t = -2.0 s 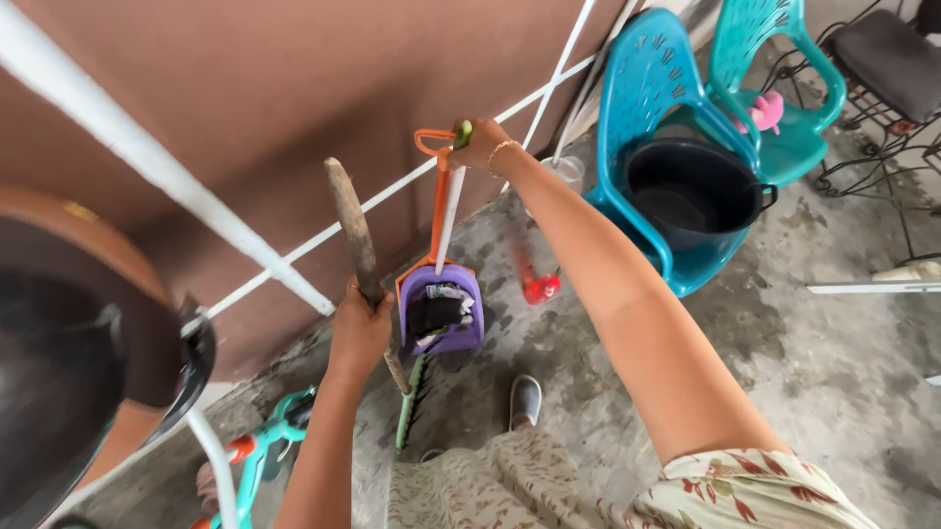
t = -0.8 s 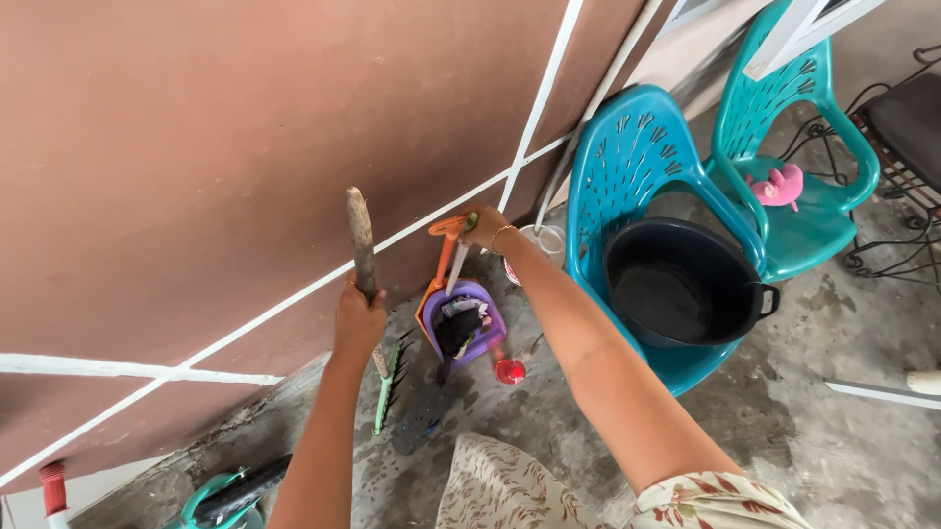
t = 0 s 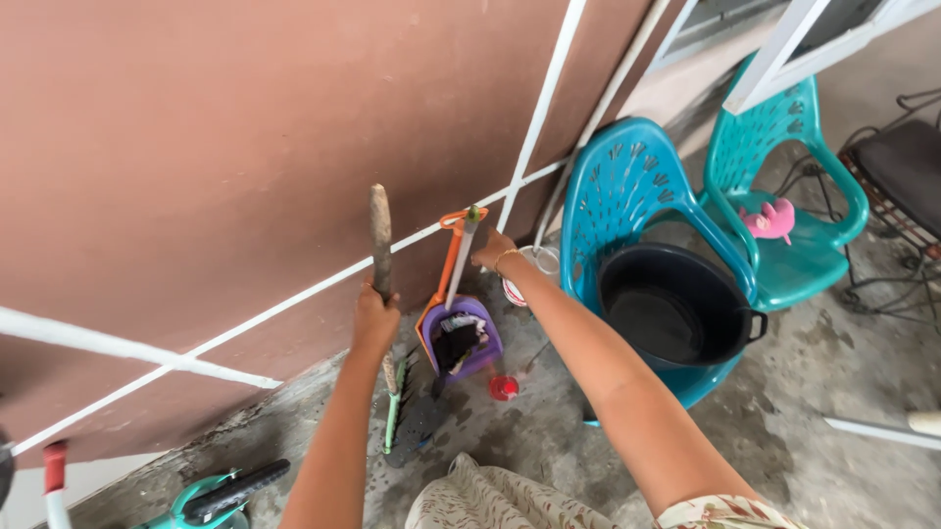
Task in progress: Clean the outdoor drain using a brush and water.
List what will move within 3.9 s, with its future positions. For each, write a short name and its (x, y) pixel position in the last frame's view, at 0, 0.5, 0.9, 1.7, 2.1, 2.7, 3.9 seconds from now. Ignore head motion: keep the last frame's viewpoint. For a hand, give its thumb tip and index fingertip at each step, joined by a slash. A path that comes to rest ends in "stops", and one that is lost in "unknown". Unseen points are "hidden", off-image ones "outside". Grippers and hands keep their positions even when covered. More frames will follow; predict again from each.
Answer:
green broom with wooden handle: (387, 326) (340, 501) outside outside outside hidden hidden
left hand: (395, 294)/(383, 282) (336, 428)/(315, 421) outside outside outside unknown
right hand: (472, 261)/(493, 228) (297, 471)/(269, 439) outside unknown

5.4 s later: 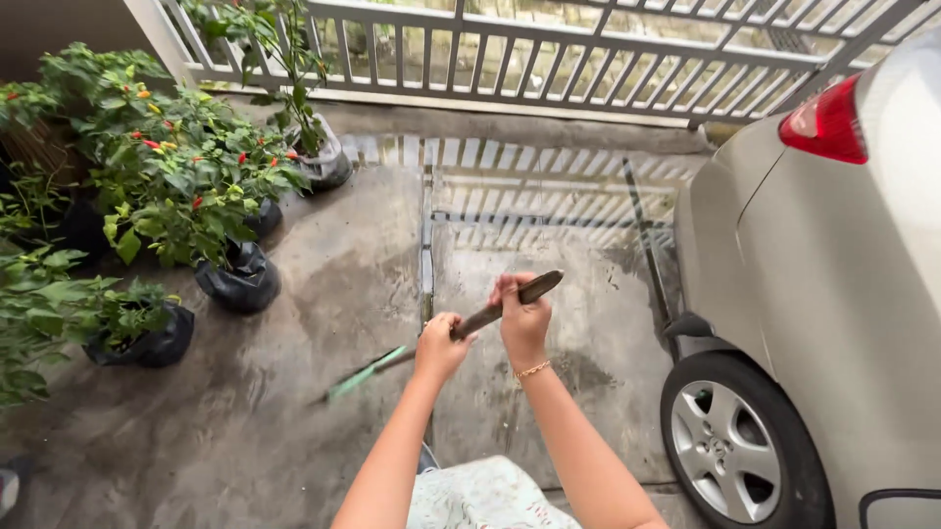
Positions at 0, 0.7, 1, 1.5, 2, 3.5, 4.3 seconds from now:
green broom with wooden handle: (416, 351) (452, 248) (521, 196) (567, 129) (540, 163) (651, 69) (631, 111)
left hand: (472, 341)/(460, 330) (478, 262)/(475, 255) (543, 217)/(541, 211) (590, 156)/(580, 158) (554, 189)/(556, 191) (653, 109)/(647, 106) (636, 140)/(633, 139)
right hand: (501, 284)/(498, 291) (511, 207)/(511, 222) (580, 155)/(577, 164) (620, 91)/(621, 103) (603, 140)/(599, 144) (691, 36)/(694, 47) (682, 81)/(681, 90)

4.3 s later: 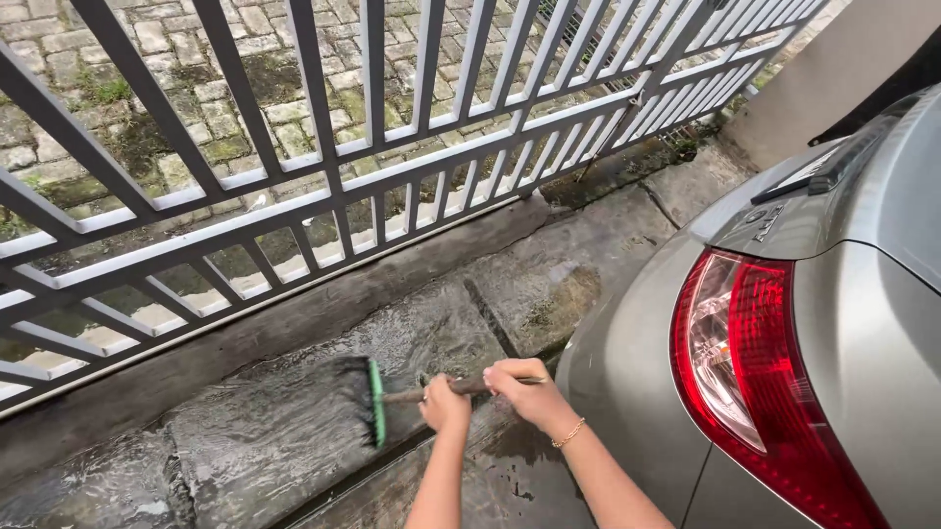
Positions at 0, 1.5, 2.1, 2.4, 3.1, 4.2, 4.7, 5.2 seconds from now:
green broom with wooden handle: (423, 394) (406, 344) (289, 449) (426, 357) (434, 440) (483, 351) (519, 360) (143, 525)
left hand: (457, 384)/(452, 382) (448, 335)/(439, 341) (336, 437)/(333, 435) (468, 349)/(461, 354) (471, 431)/(469, 429) (517, 344)/(508, 351) (562, 347)/(549, 357) (233, 464)/(216, 473)
right hand: (486, 378)/(492, 396) (436, 376)/(448, 383) (382, 425)/(378, 435) (486, 371)/(499, 382) (526, 404)/(541, 414) (562, 334)/(568, 346) (636, 367)/(659, 379) (254, 465)/(270, 482)

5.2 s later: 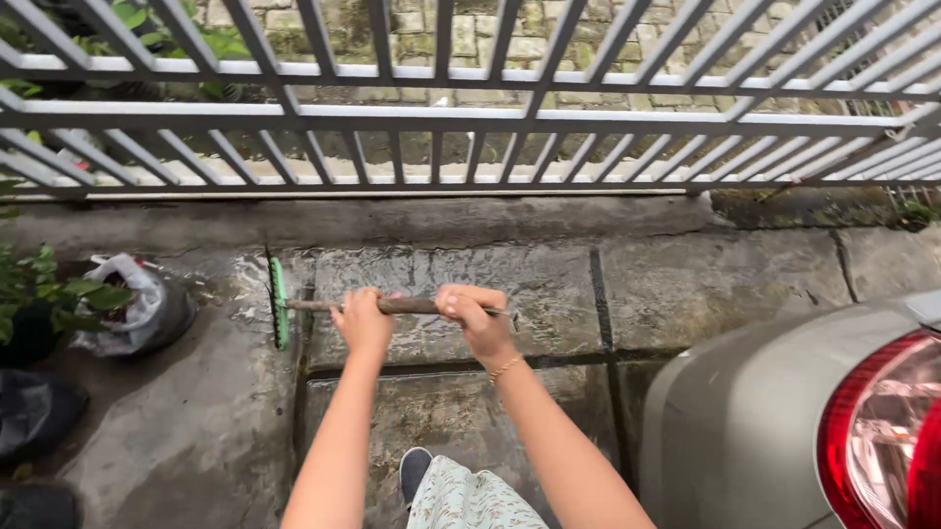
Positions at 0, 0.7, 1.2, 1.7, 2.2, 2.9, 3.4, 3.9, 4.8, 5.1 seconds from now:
green broom with wooden handle: (346, 306) (411, 270) (512, 265) (541, 288) (731, 256) (733, 275) (719, 246) (764, 253) (672, 313) (676, 299)
left hand: (396, 299)/(382, 299) (455, 279)/(451, 274) (546, 276)/(541, 272) (567, 308)/(559, 299) (731, 279)/(722, 279) (737, 299)/(723, 302) (744, 265)/(731, 271) (749, 275)/(738, 279) (622, 351)/(639, 327) (623, 295)/(635, 277)
right hand: (450, 300)/(455, 319) (471, 258)/(470, 270) (568, 256)/(565, 278) (631, 285)/(626, 297) (782, 268)/(801, 280) (770, 289)/(784, 297) (839, 239)/(839, 254) (767, 258)/(785, 267) (627, 352)/(623, 350) (632, 323)/(635, 315)

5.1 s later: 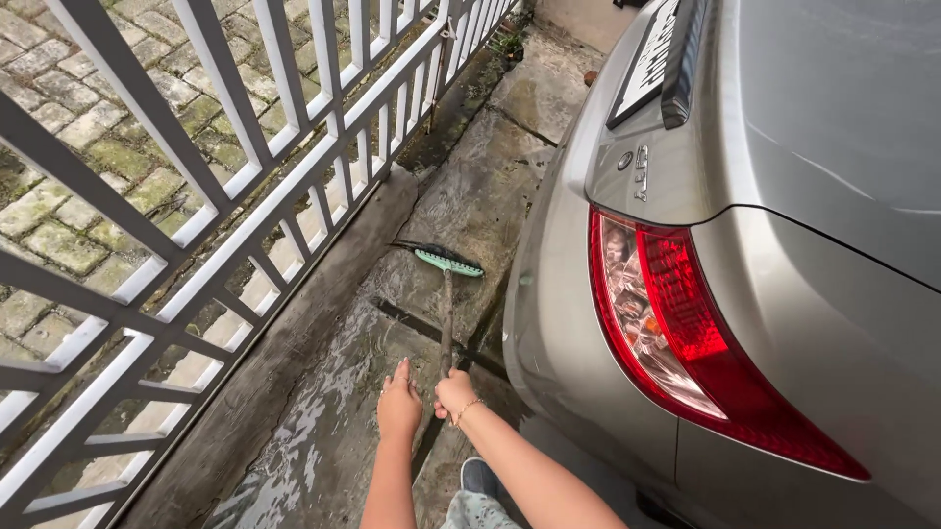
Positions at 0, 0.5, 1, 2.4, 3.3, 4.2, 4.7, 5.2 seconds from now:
green broom with wooden handle: (447, 331) (473, 240) (464, 253) (428, 274) outside outside outside outside
left hand: (411, 383)/(403, 358) (429, 327)/(417, 310) (433, 305)/(421, 292) (448, 315)/(403, 278) outside outside outside outside
right hand: (441, 387)/(436, 376) (468, 290)/(465, 292) (452, 308)/(448, 305) (488, 346)/(466, 311) outside outside outside outside

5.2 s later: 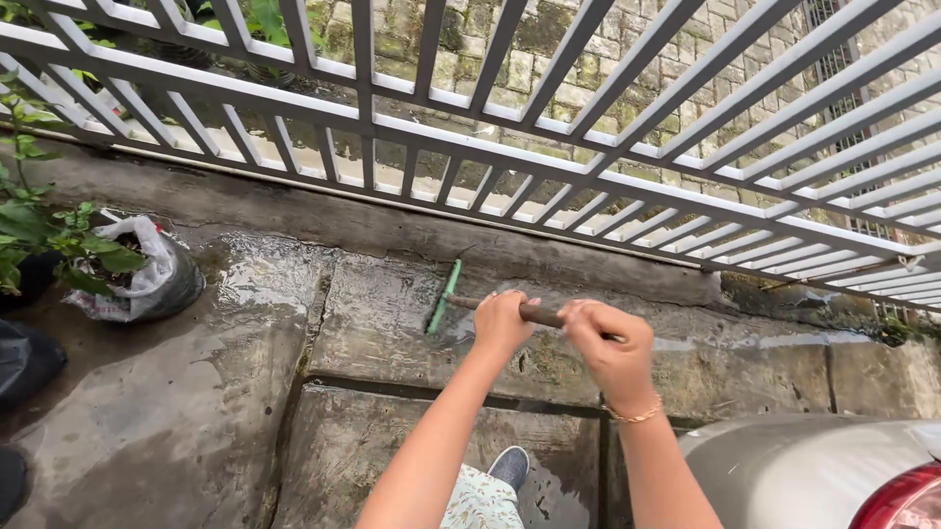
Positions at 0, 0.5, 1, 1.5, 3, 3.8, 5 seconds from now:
green broom with wooden handle: (493, 306) (445, 312) (695, 340) (515, 395) (502, 464) (584, 495) (729, 421)
left hand: (537, 301)/(524, 310) (485, 325)/(471, 323) (714, 341)/(695, 347) (544, 391)/(536, 385) (532, 447)/(525, 438) (602, 478)/(596, 471) (716, 424)/(709, 414)
right hand: (573, 315)/(576, 338) (550, 348)/(554, 363) (785, 372)/(805, 392) (629, 398)/(622, 406) (618, 493)/(619, 506) outside (838, 463)/(845, 477)

